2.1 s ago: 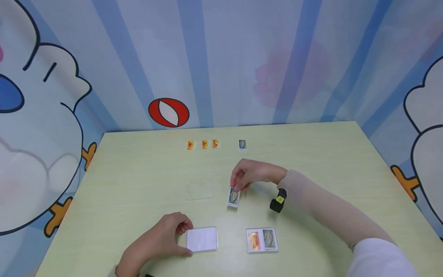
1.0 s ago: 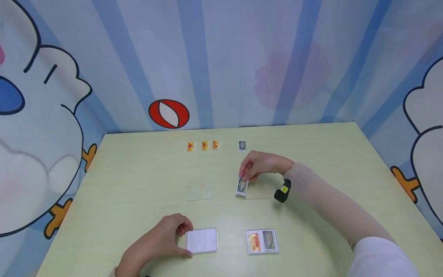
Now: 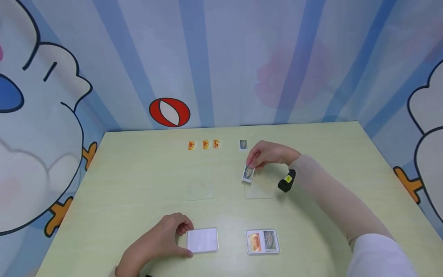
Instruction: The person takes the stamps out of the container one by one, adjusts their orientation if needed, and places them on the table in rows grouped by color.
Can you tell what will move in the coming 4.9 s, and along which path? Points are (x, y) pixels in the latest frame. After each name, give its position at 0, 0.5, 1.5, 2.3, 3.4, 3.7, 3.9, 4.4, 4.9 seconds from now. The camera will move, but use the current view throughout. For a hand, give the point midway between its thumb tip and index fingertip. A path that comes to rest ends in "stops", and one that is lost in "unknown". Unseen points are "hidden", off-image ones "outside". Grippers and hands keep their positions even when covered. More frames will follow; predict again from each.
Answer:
gray postage stamp: (248, 174) (250, 169) (255, 161) (256, 155) (257, 149) (256, 146) stops
right hand: (246, 164) (248, 161) (252, 154) (252, 149) (252, 142) (252, 139) stops

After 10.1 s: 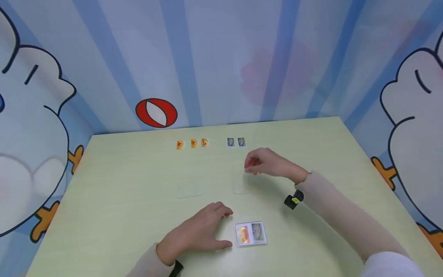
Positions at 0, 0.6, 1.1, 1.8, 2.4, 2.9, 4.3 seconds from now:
right hand: (243, 168) (249, 184) (248, 195) (243, 208) (241, 212) (241, 213) (240, 216)

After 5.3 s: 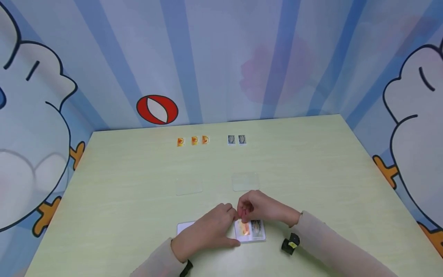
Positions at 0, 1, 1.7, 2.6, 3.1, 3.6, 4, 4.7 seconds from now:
orange postage stamp: (244, 228) (245, 223) (246, 220) (244, 214) (244, 211) (243, 206) (244, 200) (241, 192)
right hand: (239, 212) (240, 208) (240, 207) (239, 201) (238, 198) (238, 193) (239, 188) (237, 180)

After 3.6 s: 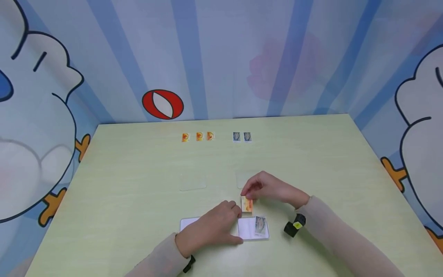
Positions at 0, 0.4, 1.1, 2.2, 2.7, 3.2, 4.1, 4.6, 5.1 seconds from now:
orange postage stamp: (247, 204) (248, 198) (245, 190) (240, 177) (238, 172) (237, 167) (233, 157) (232, 155) (231, 152)
right hand: (242, 191) (243, 186) (241, 178) (236, 167) (234, 163) (233, 158) (230, 149) (229, 147) (228, 145)

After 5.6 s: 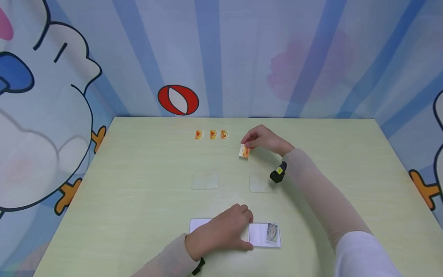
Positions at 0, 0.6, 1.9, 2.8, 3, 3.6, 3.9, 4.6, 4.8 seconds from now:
orange postage stamp: (244, 151) (242, 146) (235, 138) stops
right hand: (241, 144) (239, 139) (233, 132) (233, 131) (233, 131) (232, 131) (232, 131) (232, 128) (232, 127)

